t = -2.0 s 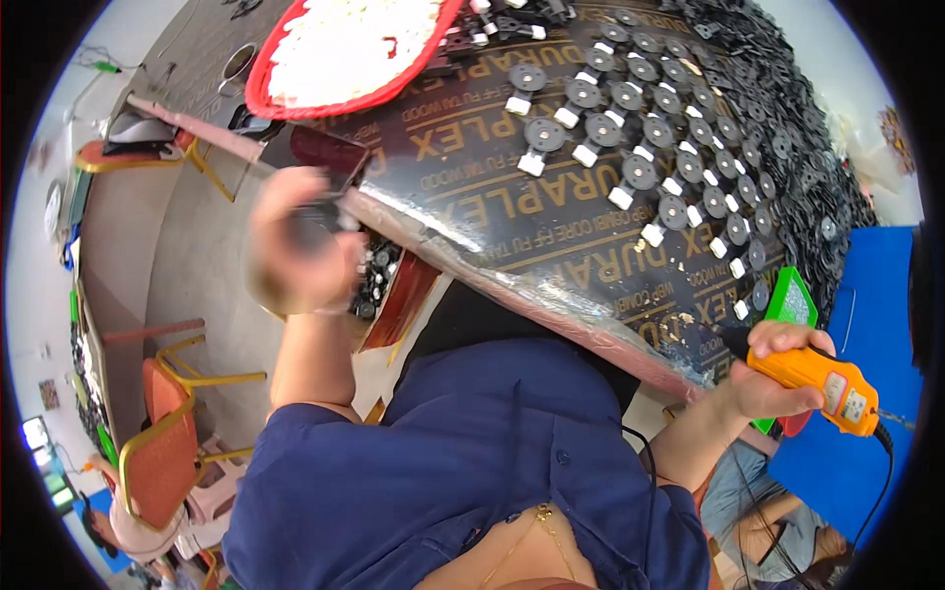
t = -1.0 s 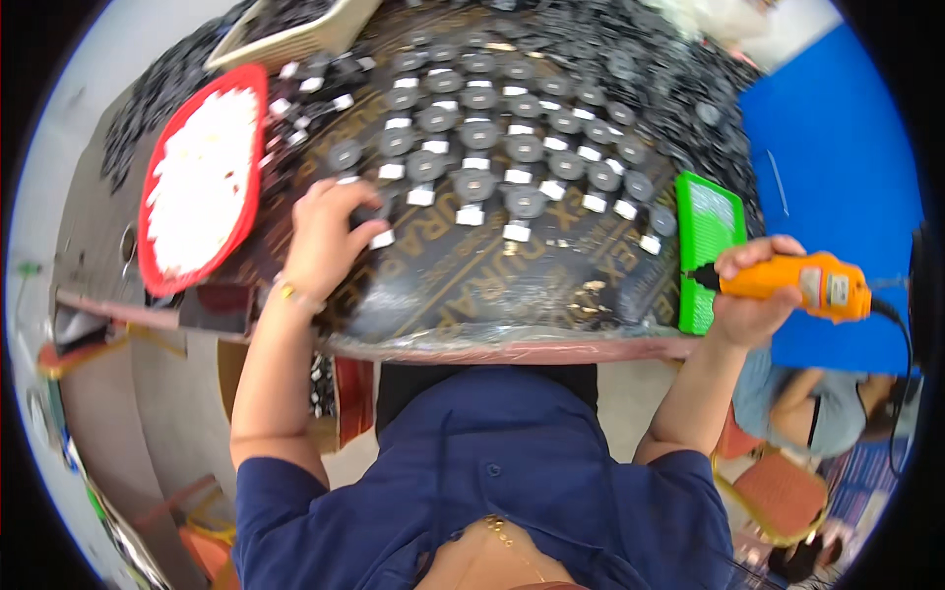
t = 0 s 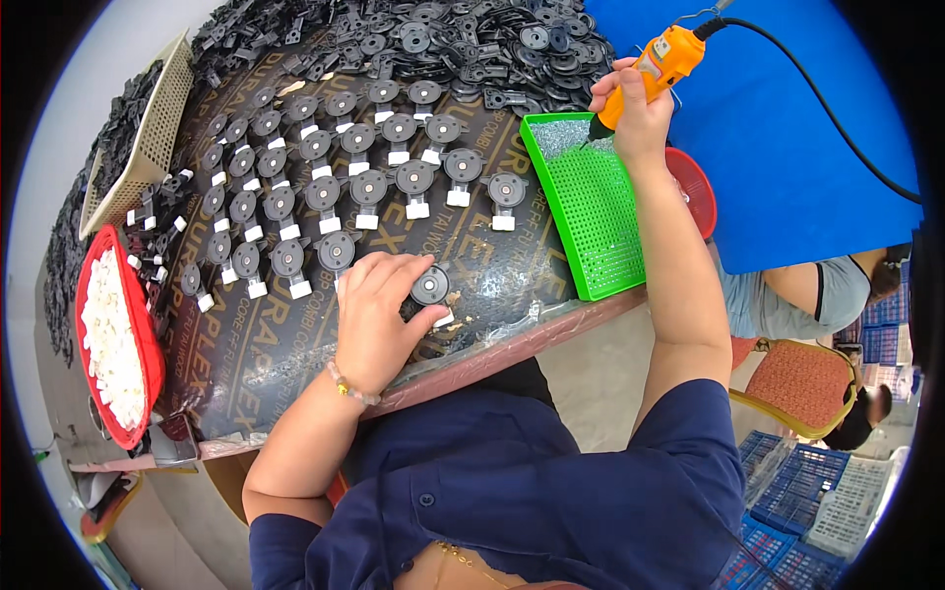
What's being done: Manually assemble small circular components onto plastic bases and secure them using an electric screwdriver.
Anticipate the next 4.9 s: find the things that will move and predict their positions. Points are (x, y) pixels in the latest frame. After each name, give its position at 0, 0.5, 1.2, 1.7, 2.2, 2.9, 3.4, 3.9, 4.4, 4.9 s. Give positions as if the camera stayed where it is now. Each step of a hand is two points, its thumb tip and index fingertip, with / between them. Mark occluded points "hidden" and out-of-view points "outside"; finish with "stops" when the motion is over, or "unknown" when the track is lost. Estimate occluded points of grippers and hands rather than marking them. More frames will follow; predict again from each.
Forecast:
orange electric screwdriver: (650, 75) (673, 96) (524, 201) (584, 144) (654, 83) (632, 193) (566, 237) (540, 231) (634, 146) (687, 111)
black round assembly with white tab: (430, 286) (432, 287) (435, 289) (432, 291) (446, 290) (444, 291) (440, 294) (448, 291) (444, 295) (452, 291)
left hand: (437, 313)/(428, 262) (440, 313)/(428, 265) (443, 312)/(431, 264) (444, 316)/(431, 268) (456, 322)/(438, 259) (453, 313)/(444, 269) (447, 313)/(439, 288) (456, 315)/(441, 268) stops
right hand: (626, 67)/(616, 65) (670, 99)/(617, 64) (496, 267)/(442, 195) (575, 181)/(501, 128) (631, 76)/(621, 70) (685, 253)/(561, 149) (612, 337)/(495, 207) (512, 299)/(457, 212) (618, 173)/(556, 121) (669, 99)/(660, 94)

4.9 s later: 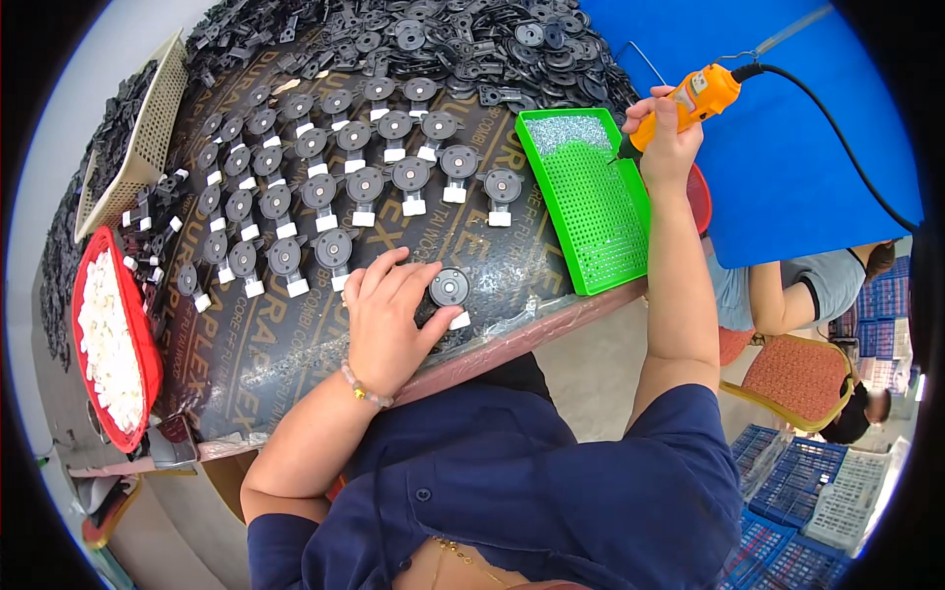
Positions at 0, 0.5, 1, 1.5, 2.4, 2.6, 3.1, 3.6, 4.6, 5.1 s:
orange electric screwdriver: (682, 108) (720, 131) (582, 246) (555, 258) (685, 116) (692, 124) (634, 192) (529, 238) (498, 209) (691, 122)
black round assembly with white tab: (449, 288) (450, 288) (454, 286) (446, 289) (343, 326) (319, 334) (266, 354) stops
black round assembly with white tab: (334, 248) (334, 248) (334, 248) (334, 248) (334, 248) (335, 252) (413, 303) (409, 305) (418, 303) (426, 300)
left hand: (451, 313)/(437, 267) (453, 312)/(437, 268) (455, 312)/(441, 266) (452, 310)/(440, 269) (318, 317)/(301, 281) (347, 278)/(338, 246) (419, 323)/(416, 283) (418, 314)/(409, 299) (428, 326)/(411, 282) (438, 323)/(420, 276)
right hand: (664, 96)/(655, 91) (711, 128)/(679, 98) (578, 322)/(494, 223) (499, 336)/(458, 254) (667, 110)/(655, 97) (678, 115)/(664, 102) (684, 244)/(564, 151) (584, 299)/(449, 204) (434, 290)/(414, 216) (674, 110)/(665, 102)

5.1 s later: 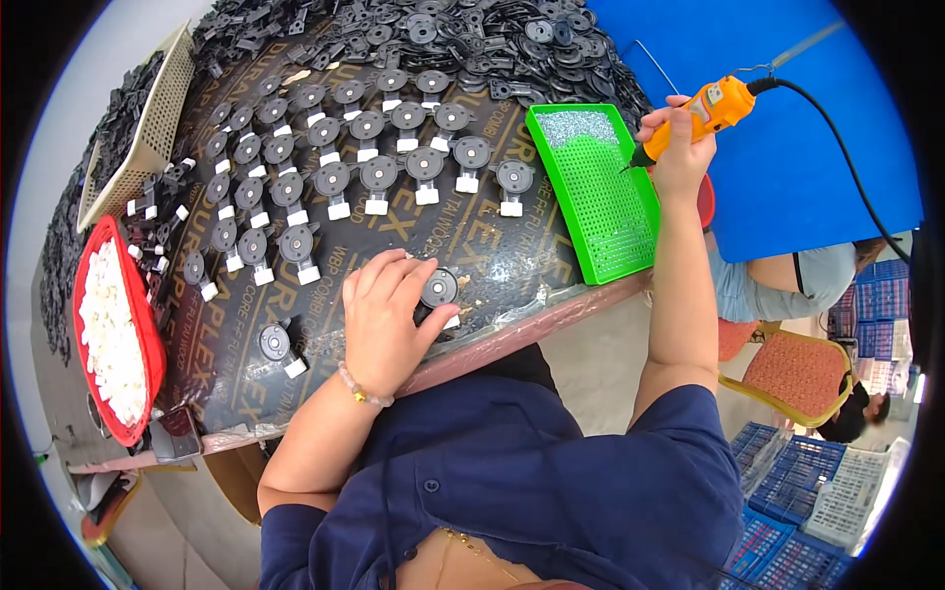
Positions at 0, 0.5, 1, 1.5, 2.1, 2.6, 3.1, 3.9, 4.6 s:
orange electric screwdriver: (697, 118) (714, 131) (571, 211) (532, 206) (521, 213) (700, 120) (700, 125) (567, 247) (566, 257)
right hand: (681, 106)/(671, 99) (700, 119)/(686, 103) (582, 292)/(467, 186) (531, 277)/(451, 191) (464, 283)/(429, 212) (681, 107)/(673, 101) (684, 110)/(676, 103) (570, 322)/(482, 223) (557, 338)/(481, 230)

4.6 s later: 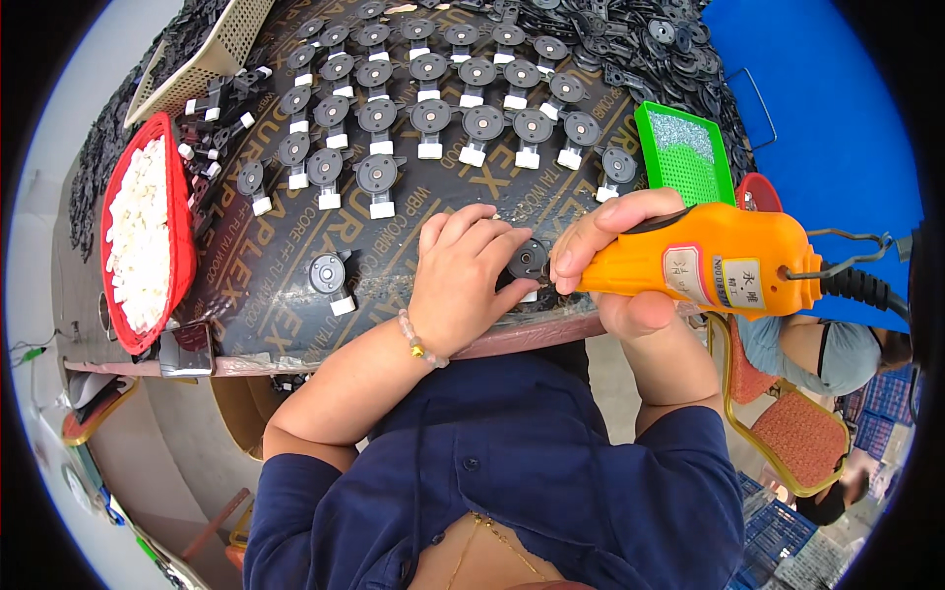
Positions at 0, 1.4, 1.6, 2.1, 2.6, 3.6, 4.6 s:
orange electric screwdriver: (694, 263) (805, 177) (798, 173) (809, 189) (732, 242) (800, 159) (707, 230)
black round assembly with white tab: (527, 258) hidden (359, 278) stops
black round assembly with white tab: (376, 174) (413, 207) (495, 252) (527, 250) (536, 259) stops
left hand: (524, 285)/(527, 234) (405, 225)/(415, 199) (485, 274)/(506, 234) (519, 276)/(520, 219) (531, 282)/(533, 233) stops
right hand: (672, 341)/(607, 209) (795, 160)/(786, 146) (787, 158)/(778, 147) (801, 174)/(791, 158) (710, 299)/(642, 176) (790, 153)/(777, 134) (681, 317)/(612, 183)

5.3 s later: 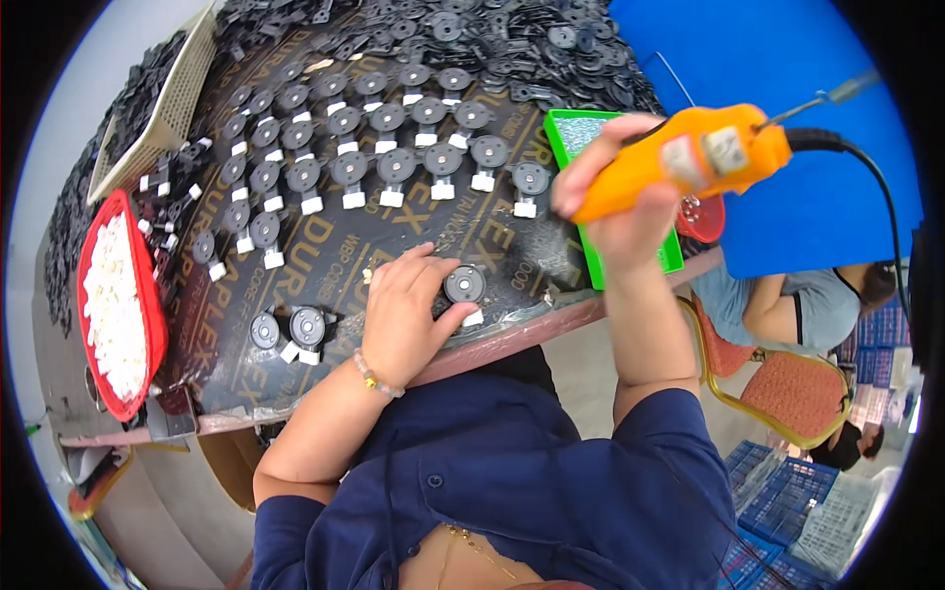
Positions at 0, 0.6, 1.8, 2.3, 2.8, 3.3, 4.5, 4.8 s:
orange electric screwdriver: (676, 161) (711, 126) (639, 267) (603, 274) (624, 239) (677, 225) (726, 157) (756, 206)
black round assembly with white tab: (464, 285) (470, 284) (473, 285) (472, 287) (373, 313) (282, 338) stops
black round assembly with white tab: (266, 230) (266, 230) (266, 230) (266, 230) (266, 230) (267, 225) (447, 287) (455, 283)
left hand: (469, 309)/(455, 265) (470, 310)/(461, 265) (476, 310)/(468, 260) (476, 311)/(470, 262) (432, 322)/(422, 280) (268, 260)/(259, 235) (450, 312)/(446, 265) (456, 308)/(450, 263)
right hand: (670, 190)/(600, 124) (694, 114)/(688, 109) (627, 345)/(547, 226) (563, 343)/(510, 246) (644, 296)/(552, 204) (712, 267)/(636, 160) (716, 148)/(704, 136) (774, 234)/(720, 153)

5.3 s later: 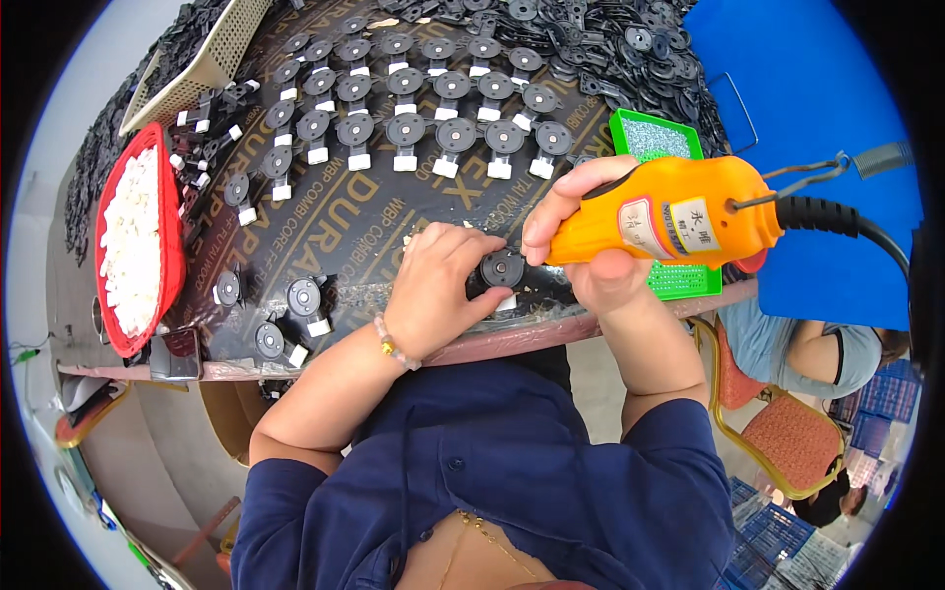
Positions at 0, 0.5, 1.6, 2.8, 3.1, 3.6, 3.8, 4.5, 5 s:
orange electric screwdriver: (657, 215) (657, 212) (810, 243) (634, 241) (632, 232) (772, 146) (770, 150) (754, 258) (694, 280)
left hand: (500, 293)/(500, 246) (500, 294)/(500, 246) (500, 297)/(502, 239) (507, 296)/(503, 251) (509, 293)/(502, 251) (502, 294)/(502, 247) (501, 295)/(501, 246) (502, 288)/(506, 240) (501, 292)/(503, 277)
right hand: (620, 279)/(559, 179) (603, 264)/(558, 188) (810, 232)/(795, 193) (572, 303)/(535, 205) (565, 292)/(531, 203) (756, 128)/(750, 125) (754, 133)/(749, 130) (762, 322)/(691, 194) (696, 365)/(618, 221)

